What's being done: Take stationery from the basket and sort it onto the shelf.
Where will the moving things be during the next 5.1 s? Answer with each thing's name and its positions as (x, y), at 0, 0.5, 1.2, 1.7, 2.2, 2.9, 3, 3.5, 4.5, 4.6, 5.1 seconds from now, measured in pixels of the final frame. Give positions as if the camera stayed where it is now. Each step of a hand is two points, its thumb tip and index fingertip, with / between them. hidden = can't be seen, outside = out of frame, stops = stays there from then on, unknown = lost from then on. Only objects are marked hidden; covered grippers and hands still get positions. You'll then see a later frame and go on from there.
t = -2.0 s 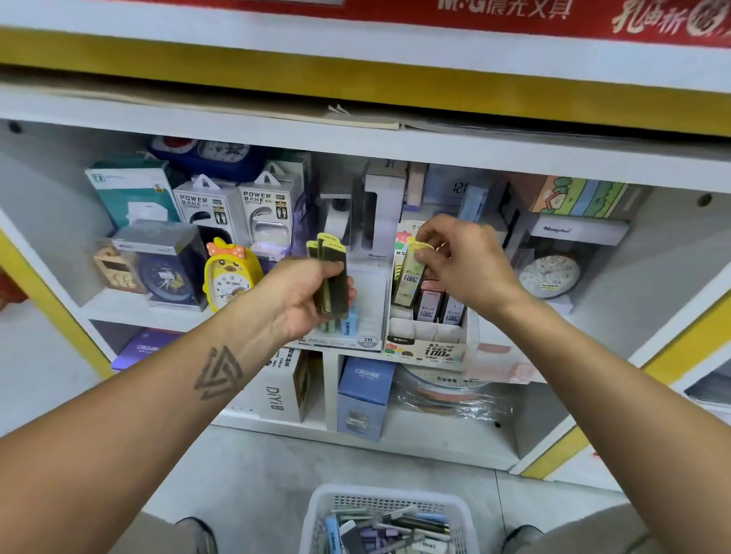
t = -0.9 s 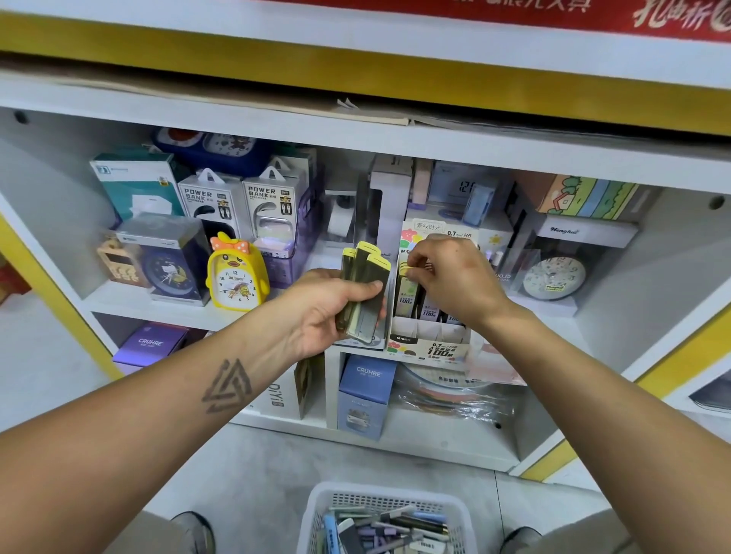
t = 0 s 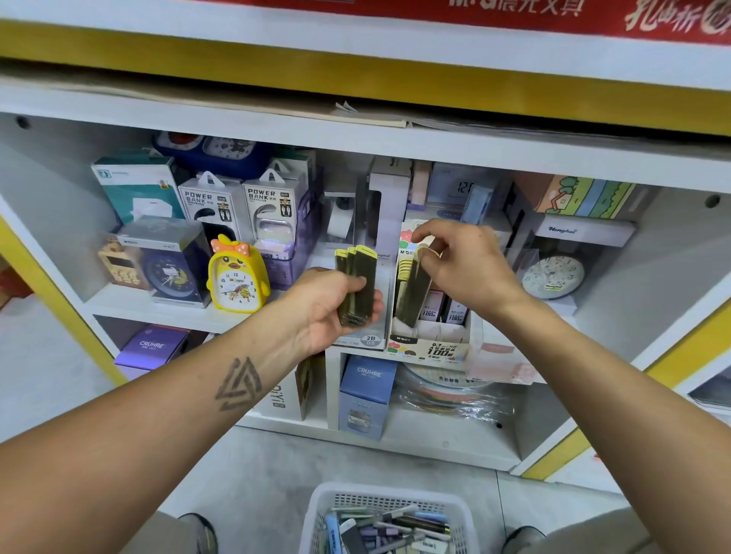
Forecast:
yellow-capped pencil lead case: (415, 286) (408, 293) (406, 298) hidden hidden hidden hidden hidden hidden hidden hidden
yellow-capped pencil lead case: (363, 284) (366, 285) (383, 285) (405, 291) (414, 281) hidden hidden hidden hidden hidden hidden
yellow-capped pencil lead case: hidden hidden hidden (365, 283) (361, 284) (395, 286) (408, 288) (414, 277) (406, 297) stops
bunch of yellow-capped pencil lead cases: (354, 287) (357, 287) (368, 286) (357, 283) (353, 284) (370, 281) (358, 281) (356, 284) (370, 288) (369, 288) (379, 280)
left hand: (360, 286)/(367, 287) (362, 286)/(368, 287) (383, 289)/(386, 286) (367, 284)/(372, 282) (365, 284)/(369, 283) (385, 276)/(393, 282) (367, 272)/(377, 278) (361, 275)/(373, 282) (373, 285)/(383, 285) (373, 284)/(382, 284) (379, 280)/(394, 286)
right hand: (422, 248)/(410, 242) (411, 264)/(411, 254) (416, 249)/(412, 254) (424, 255)/(422, 248) (422, 251)/(417, 243) (412, 253)/(411, 244) (427, 252)/(419, 241) (426, 259)/(423, 249) (412, 281)/(403, 272) (415, 275)/(404, 265) (405, 271)/(395, 248)

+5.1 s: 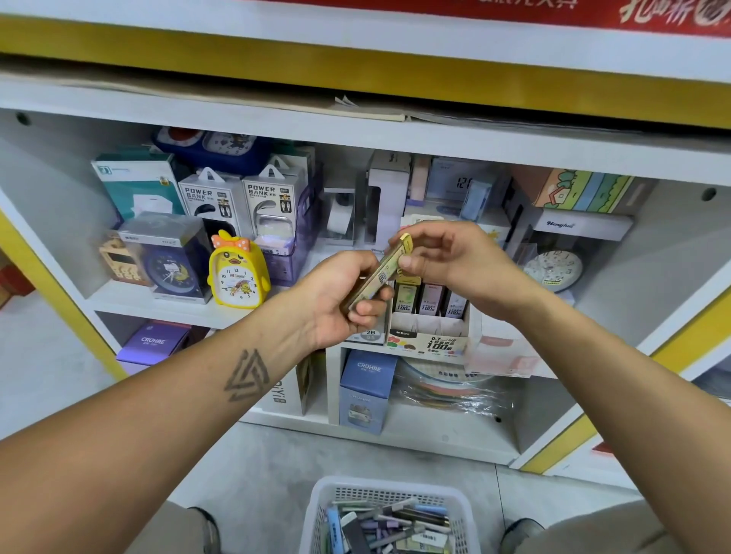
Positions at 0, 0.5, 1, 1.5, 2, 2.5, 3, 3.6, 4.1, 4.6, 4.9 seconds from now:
bunch of yellow-capped pencil lead cases: (378, 275) (410, 300) (404, 306) stops
bunch of pens and stationery: hidden hidden hidden hidden hidden hidden (408, 544) (410, 537) (413, 523) (395, 488) (382, 480)
white eraser: hidden hidden hidden hidden hidden hidden hidden hidden (457, 531) (438, 475) (436, 457)
yellow-capped pencil lead case: hidden hidden hidden hidden hidden hidden hidden (428, 529) (429, 516) (411, 467) (407, 448)
left hand: (379, 274)/(393, 280) (384, 325)/(389, 311) (385, 333)/(386, 327) (363, 482)/(358, 470) outside/(392, 518) outside/(404, 519) outside/(399, 521) outside/(406, 540) outside/(419, 524) (394, 530)/(407, 491) (385, 521)/(392, 498)
right hand: (404, 265)/(394, 243) (421, 276)/(414, 266) (435, 276)/(426, 277) (416, 502)/(403, 495) outside outside outside outside outside outside/(424, 541) (431, 500)/(431, 465)

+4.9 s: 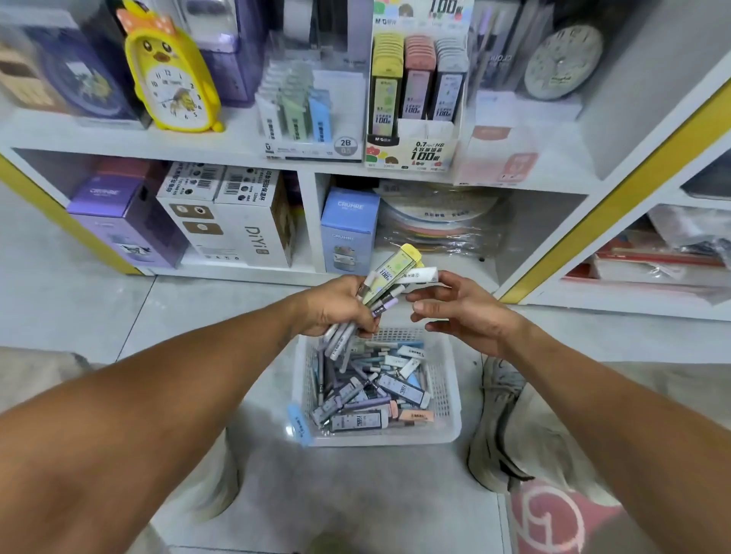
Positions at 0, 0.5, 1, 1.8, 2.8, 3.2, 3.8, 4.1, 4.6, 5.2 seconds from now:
bunch of pens and stationery: (368, 300) (333, 211) (243, 59) (187, 26) (325, 26) (355, 46) (382, 45) (410, 67) (421, 83) (413, 88)
white eraser: (419, 276) (428, 185) (382, 6) (279, 58) hidden hidden hidden hidden hidden hidden
grey mechanical pencil: hidden (312, 282) (260, 166) (226, 123) (360, 121) (408, 165) (480, 101) (524, 52) (507, 45) (495, 54)
yellow-capped pencil lead case: (391, 272) (359, 165) outside outside outside outside outside outside outside outside
purple mechanical pencil: hidden (337, 234) (246, 91) (200, 60) (336, 55) (374, 79) (398, 79) (420, 101) (427, 116) (417, 121)
white eraser: hidden hidden hidden hidden (305, 72) (334, 90) (357, 85) (381, 107) (390, 118) (382, 126)
left hand: (372, 333)/(378, 314) (336, 255)/(346, 234) (270, 101)/(272, 87) (229, 68)/(217, 43) (358, 49)/(369, 41) (389, 72)/(394, 63) (419, 69)/(427, 66) (444, 90)/(449, 84) (445, 114)/(455, 102) (436, 122)/(443, 111)
right hand: (414, 309)/(414, 285) (449, 180)/(450, 170) outside (297, 48)/(289, 43) (350, 109)/(353, 72) (413, 167)/(383, 103) (482, 128)/(470, 36) (561, 6)/outside (535, 5)/outside (521, 5)/(507, 7)

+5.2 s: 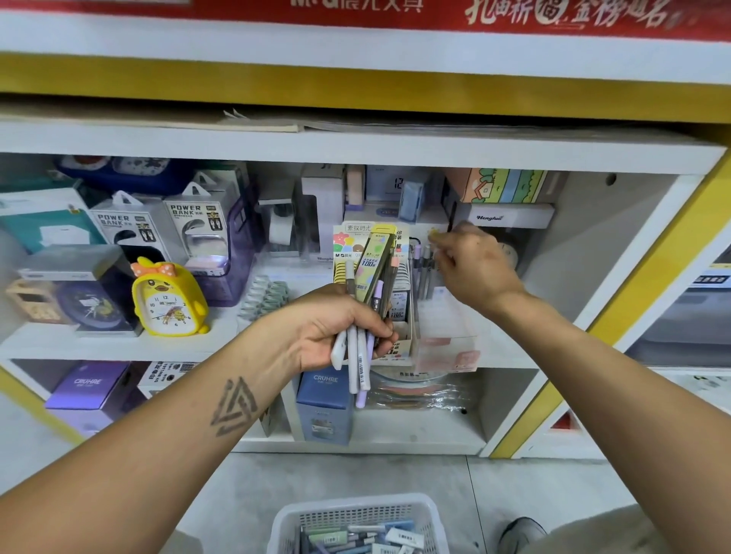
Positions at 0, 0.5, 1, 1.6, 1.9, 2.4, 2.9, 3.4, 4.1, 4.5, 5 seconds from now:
bunch of pens and stationery: (363, 318) (346, 331) (324, 322) (274, 322) (294, 329) (297, 339) (275, 325) (292, 330) (290, 320) (304, 319) (332, 320)
yellow-capped pencil lead case: (372, 262) (367, 273) (376, 248) (341, 313) (339, 322) (339, 322) (339, 322) (339, 322) (339, 322) (339, 322) hidden
yellow-capped pencil lead case: hidden hidden (338, 266) (289, 269) (314, 273) (356, 272) (359, 296) hidden hidden hidden hidden
pink-capped pencil lead case: hidden hidden hidden hidden hidden (330, 297) (296, 287) (324, 289) (362, 296) (377, 304) hidden
purple mechanical pencil: (369, 343) (351, 356) (333, 333) (279, 340) (299, 345) (305, 354) (282, 339) (299, 345) (300, 340) (312, 338) (347, 334)
white eraser: (339, 350) (324, 358) (305, 349) (250, 349) (266, 352) (273, 359) (253, 343) (267, 348) (273, 340) (286, 340) (309, 343)
left hand: (385, 343)/(390, 334) (372, 353)/(376, 336) (350, 339)/(354, 314) (300, 335)/(305, 308) (321, 343)/(328, 321) (325, 348)/(336, 328) (298, 329)/(308, 317) (318, 336)/(334, 322) (318, 324)/(331, 307) (334, 313)/(346, 301) (367, 314)/(380, 308)
right hand: (444, 244)/(435, 240) (367, 252)/(381, 251) (392, 217)/(391, 205) (344, 291)/(337, 280) (346, 247)/(343, 246) (376, 236)/(381, 228) (357, 272)/(351, 264) (344, 261)/(342, 257) (378, 261)/(386, 256) (388, 278)/(379, 275) (357, 270)/(358, 278)

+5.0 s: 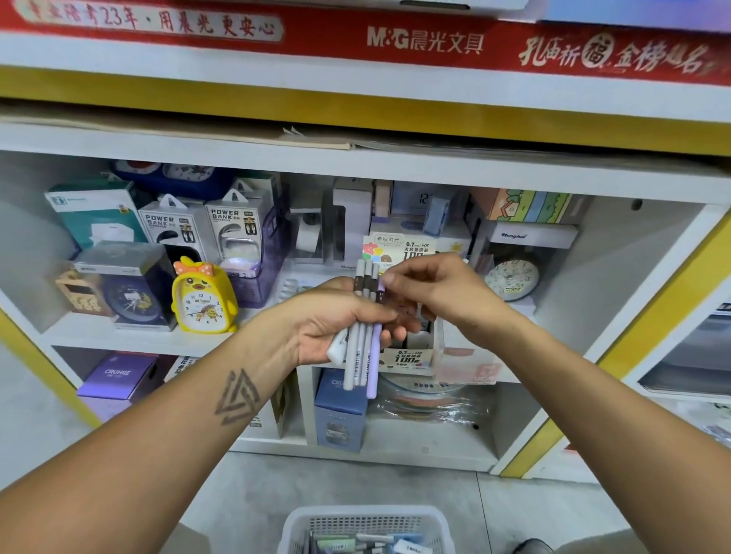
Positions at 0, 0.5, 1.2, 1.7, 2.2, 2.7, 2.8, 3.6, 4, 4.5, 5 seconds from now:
bunch of pens and stationery: (362, 326) (399, 316) (393, 332) (395, 331) (391, 325) (389, 329) (394, 329) (395, 335) (395, 338) (405, 338) (390, 338)
purple mechanical pencil: (376, 339) (427, 316) (458, 284) (447, 285) stops
grey mechanical pencil: hidden (411, 322) (409, 325) (407, 327) (410, 317) (472, 283) (470, 283) (457, 286) stops
grey mechanical pencil: hidden hidden hidden hidden hidden (396, 329) (400, 329) (403, 334) (405, 334) (417, 330) (472, 284)
white eraser: (339, 346) (379, 340) (377, 337) (376, 339) (373, 339) (373, 340) (379, 339) (380, 343) (381, 346) (393, 344) (380, 346)
left hand: (395, 321)/(408, 316) (438, 311)/(448, 301) (424, 313)/(430, 307) (421, 314)/(428, 306) (424, 313)/(428, 304) (417, 308)/(423, 302) (421, 307)/(426, 301) (424, 317)/(430, 305) (426, 317)/(434, 306) (441, 311)/(448, 309) (421, 306)/(424, 308)
right hand: (386, 280)/(387, 287) (449, 261)/(448, 257) (459, 268)/(461, 265) (451, 272)/(452, 270) (433, 267)/(427, 261) (487, 248)/(486, 238) (485, 257)/(485, 249) (471, 267)/(470, 265) (464, 270)/(454, 266) (437, 274)/(435, 283) (489, 258)/(490, 254)

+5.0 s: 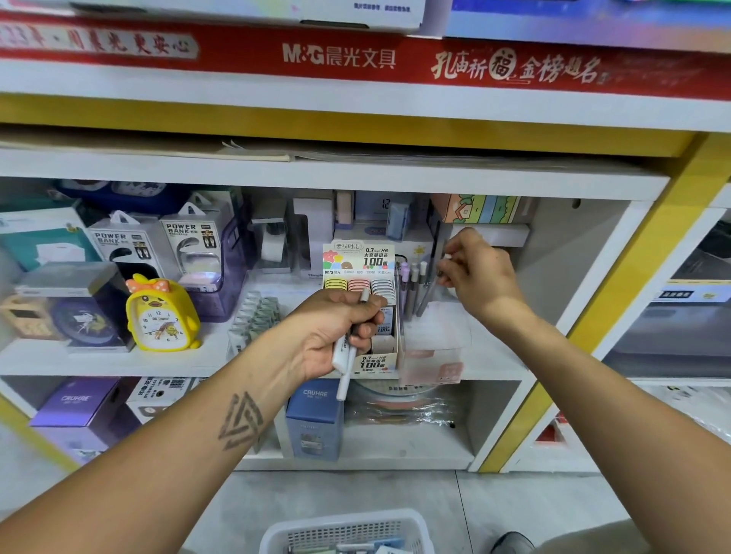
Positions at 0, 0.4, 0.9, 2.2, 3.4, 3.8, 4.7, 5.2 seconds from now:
grey mechanical pencil: (432, 286) (425, 292) (416, 293) (422, 289) hidden hidden hidden hidden
grey mechanical pencil: (353, 344) (356, 345) (358, 345) (424, 290) hidden hidden hidden hidden
white eraser: (342, 353) (345, 354) (347, 355) (349, 345) (346, 341) (292, 331) (262, 276) (257, 293)
left hand: (380, 311)/(385, 312) (383, 311)/(390, 312) (385, 316)/(391, 313) (374, 304)/(383, 320) (339, 257)/(373, 281) (279, 255)/(304, 272) (221, 347)/(242, 315) (219, 348)/(241, 312)
right hand: (447, 259)/(447, 256) (437, 269)/(436, 269) (422, 275)/(425, 276) (437, 266)/(440, 255) (336, 315)/(346, 307) (305, 311)/(298, 303) (276, 264)/(272, 257) (270, 279)/(263, 279)

